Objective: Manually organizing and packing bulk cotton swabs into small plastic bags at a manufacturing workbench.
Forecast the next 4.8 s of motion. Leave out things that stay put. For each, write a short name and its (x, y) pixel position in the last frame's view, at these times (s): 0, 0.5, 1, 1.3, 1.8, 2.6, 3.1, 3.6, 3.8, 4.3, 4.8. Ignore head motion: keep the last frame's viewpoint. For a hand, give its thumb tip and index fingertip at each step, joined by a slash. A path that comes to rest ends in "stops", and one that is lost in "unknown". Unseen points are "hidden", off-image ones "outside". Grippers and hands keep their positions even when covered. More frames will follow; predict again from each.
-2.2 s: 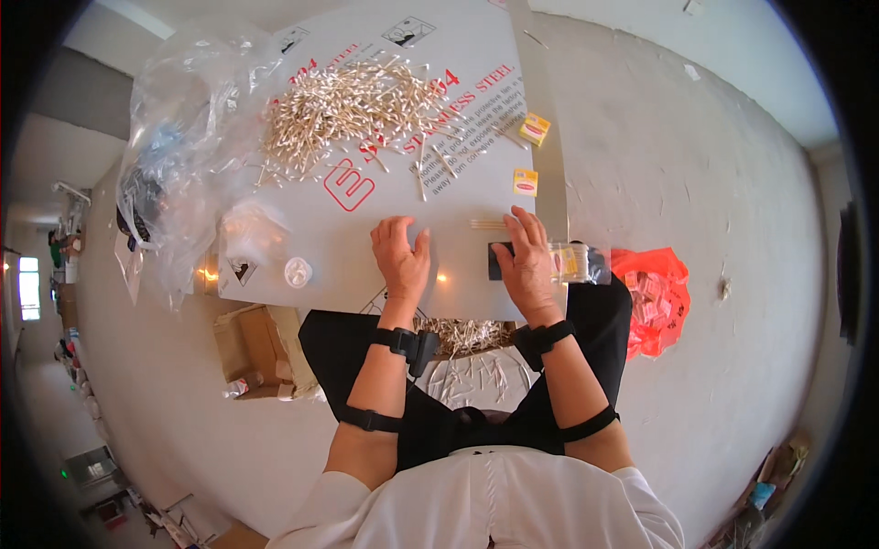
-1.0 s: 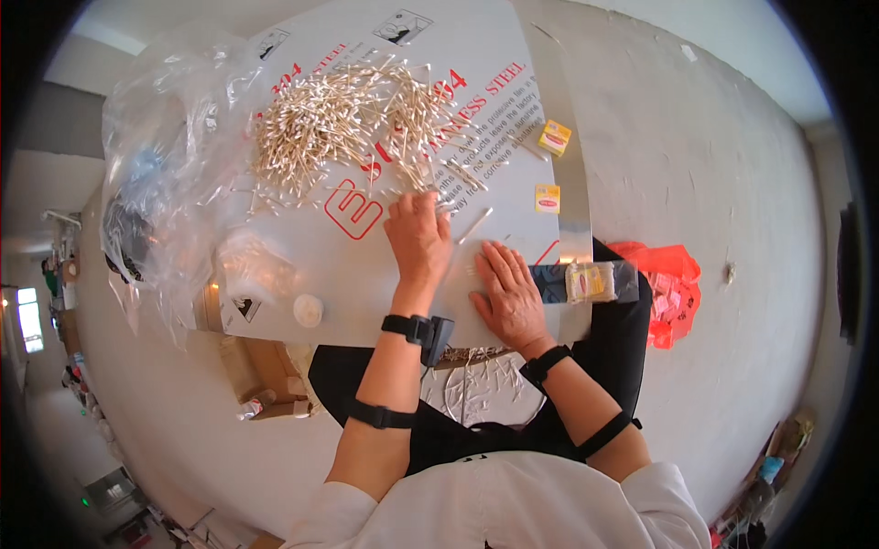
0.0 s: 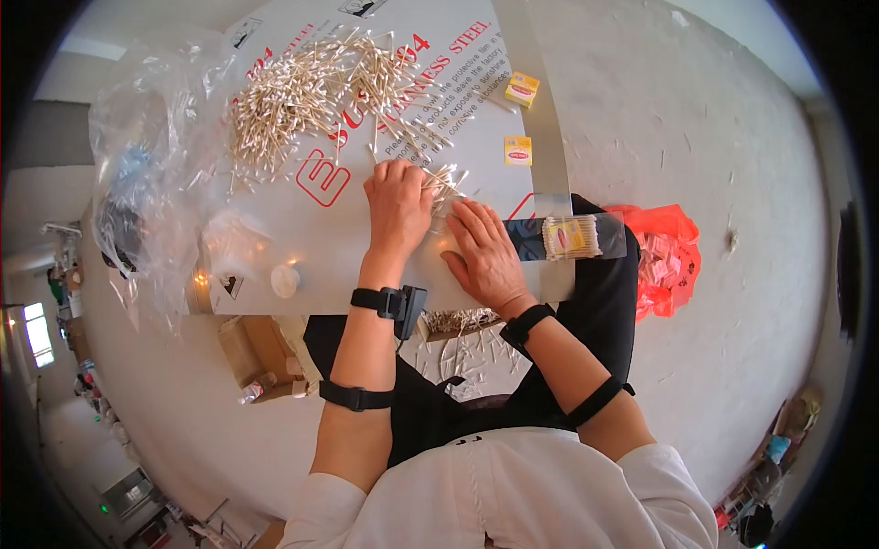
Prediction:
bunch of cotton swabs: (441, 187) (442, 192) (435, 197) (441, 194) (437, 219) (435, 220) (438, 223) (439, 207) (444, 209) (436, 212) (437, 215)
left hand: (428, 195)/(424, 177) (427, 178)/(434, 162) (404, 177)/(402, 167) (424, 198)/(420, 180) (415, 230)/(401, 200) (419, 243)/(411, 212) (387, 239)/(386, 233) (422, 201)/(422, 187) (429, 230)/(433, 222) (405, 244)/(413, 235) (391, 269)/(392, 271)
right hand: (449, 256)/(453, 217) (460, 253)/(459, 223) (458, 253)/(459, 225) (462, 253)/(461, 226) (456, 247)/(468, 197) (458, 224)/(446, 191) (456, 212)/(449, 201) (456, 213)/(450, 203) (455, 209)/(452, 200) (457, 207)/(451, 197) (462, 197)/(451, 186)

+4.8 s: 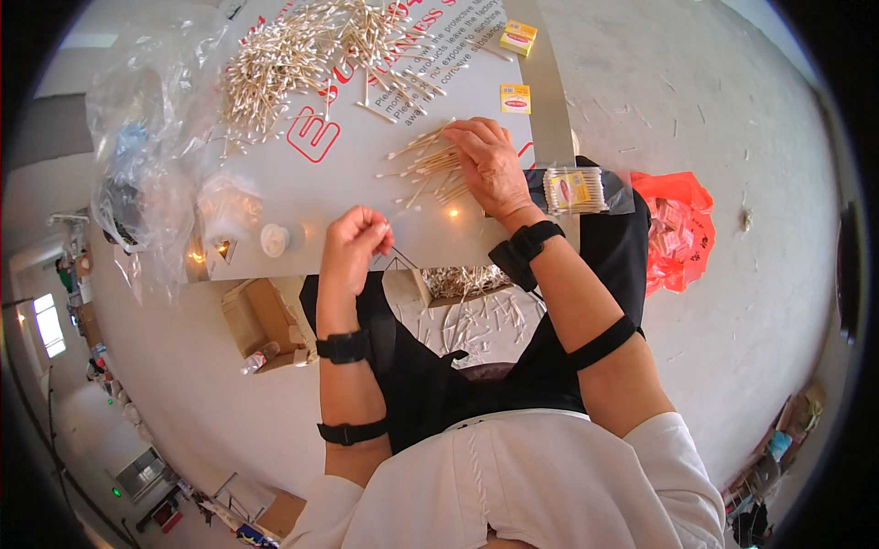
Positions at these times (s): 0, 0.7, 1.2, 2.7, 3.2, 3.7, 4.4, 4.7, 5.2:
bunch of cotton swabs: (431, 167) (450, 188) (448, 194) (458, 206) (465, 203) (466, 204) (464, 212) (471, 218) (462, 221)
left hand: (384, 224)/(384, 226) (397, 208)/(391, 201) (405, 212)/(400, 209) (436, 221)/(439, 216) (447, 214)/(448, 211) (449, 217)/(449, 218) (447, 218)/(446, 210) (458, 229)/(458, 222) (416, 194)/(411, 179)
right hand: (458, 148)/(447, 137) (479, 199)/(477, 181) (474, 203)/(472, 195) (471, 210)/(483, 203) (471, 208)/(488, 202) (470, 213)/(485, 202) (489, 199)/(492, 178) (491, 175)/(491, 168) (475, 226)/(477, 209)

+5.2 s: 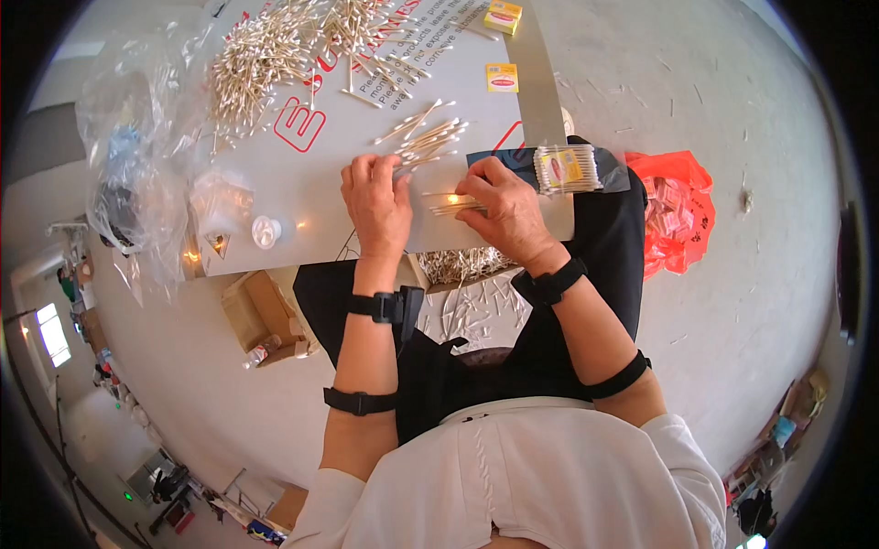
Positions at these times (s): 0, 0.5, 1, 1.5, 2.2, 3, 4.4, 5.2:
bunch of cotton swabs: (450, 205) (445, 200) (445, 199) (453, 196) (460, 189) (467, 192) (458, 187) (474, 192)
left hand: (403, 179)/(398, 165) (411, 185)/(408, 176) (405, 172)/(404, 168) (436, 183)/(436, 174) (431, 180)/(436, 175) (480, 217)/(448, 160) (422, 158)/(421, 144) (478, 215)/(455, 157)
right hand: (465, 209)/(465, 191) (466, 211)/(469, 196) (467, 206)/(468, 188) (473, 198)/(474, 188) (488, 179)/(490, 168) (503, 166)/(499, 149) (491, 168)/(492, 149) (499, 162)/(495, 136)

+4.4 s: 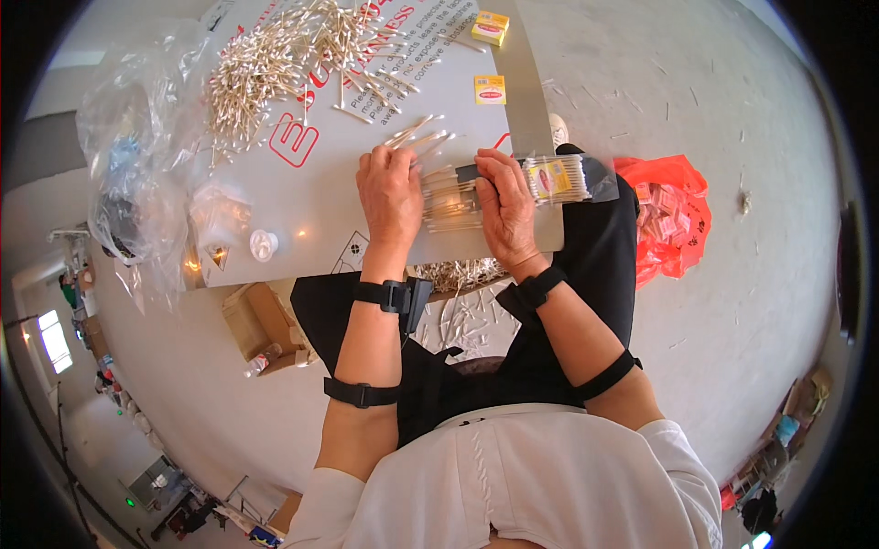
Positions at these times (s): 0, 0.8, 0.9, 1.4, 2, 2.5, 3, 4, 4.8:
bunch of cotton swabs: (449, 199) (465, 204) (458, 203) (451, 204) (468, 198) (456, 194) (455, 189) (464, 182) (468, 181)
left hand: (414, 171)/(413, 157) (470, 226)/(446, 169) (465, 217)/(431, 166) (420, 192)/(409, 154) (479, 226)/(449, 173) (402, 177)/(394, 141) (380, 213)/(370, 180) unknown
right hand: (480, 181)/(481, 162) (488, 174)/(484, 149) (491, 177)/(487, 151) (471, 176)/(467, 150) (512, 174)/(498, 151) (485, 156)/(475, 134) (514, 190)/(509, 170) (501, 212)/(489, 197) (496, 216)/(488, 205)

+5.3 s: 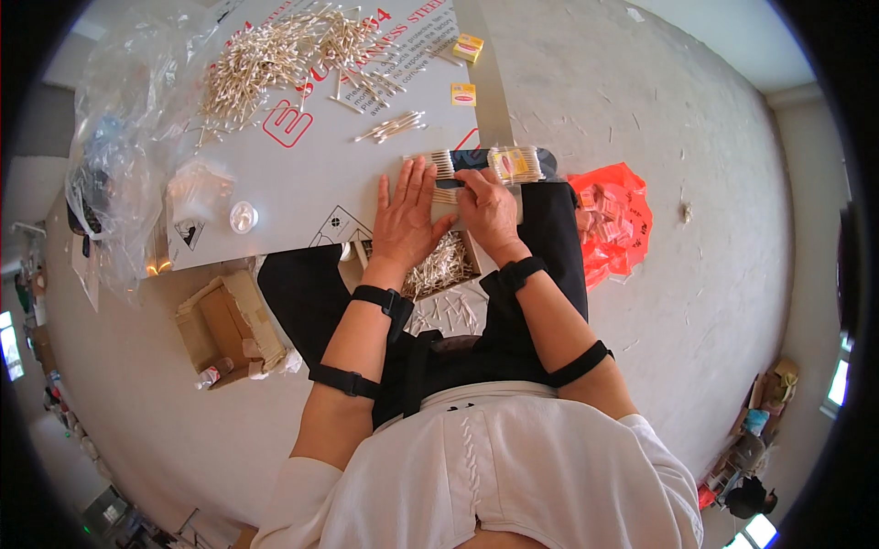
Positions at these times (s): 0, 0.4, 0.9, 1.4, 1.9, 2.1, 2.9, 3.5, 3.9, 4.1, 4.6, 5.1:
right hand: (463, 190)/(457, 177) (459, 186)/(454, 175) (458, 182)/(452, 175) (452, 160)/(449, 158) (446, 135)/(446, 131) (455, 172)/(445, 142) (463, 219)/(453, 177) (462, 220)/(456, 179) (486, 218)/(472, 172) (484, 222)/(463, 180) (474, 197)/(469, 181) (464, 187)/(466, 183)

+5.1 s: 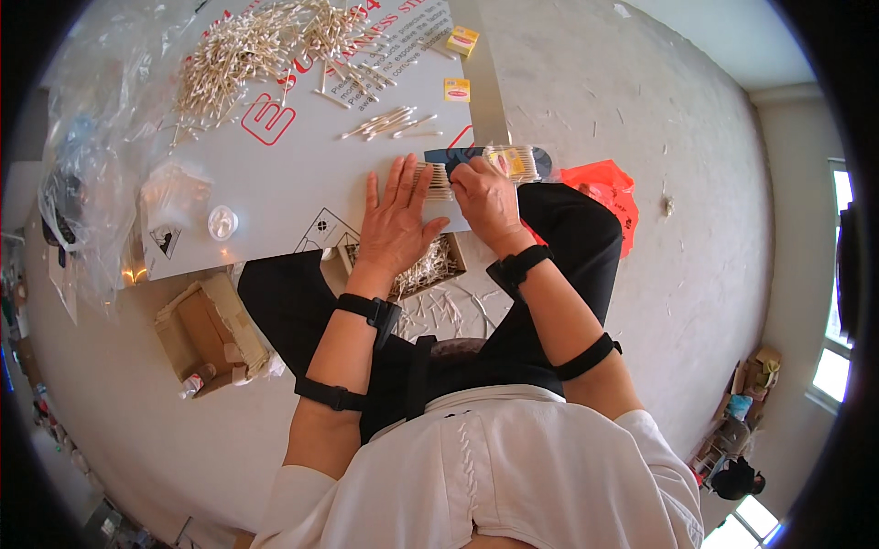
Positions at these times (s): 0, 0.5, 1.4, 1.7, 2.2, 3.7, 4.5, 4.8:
bunch of cotton swabs: (434, 183) (433, 183) (431, 185) (429, 184) (432, 186) (433, 184) (450, 171) (470, 168)

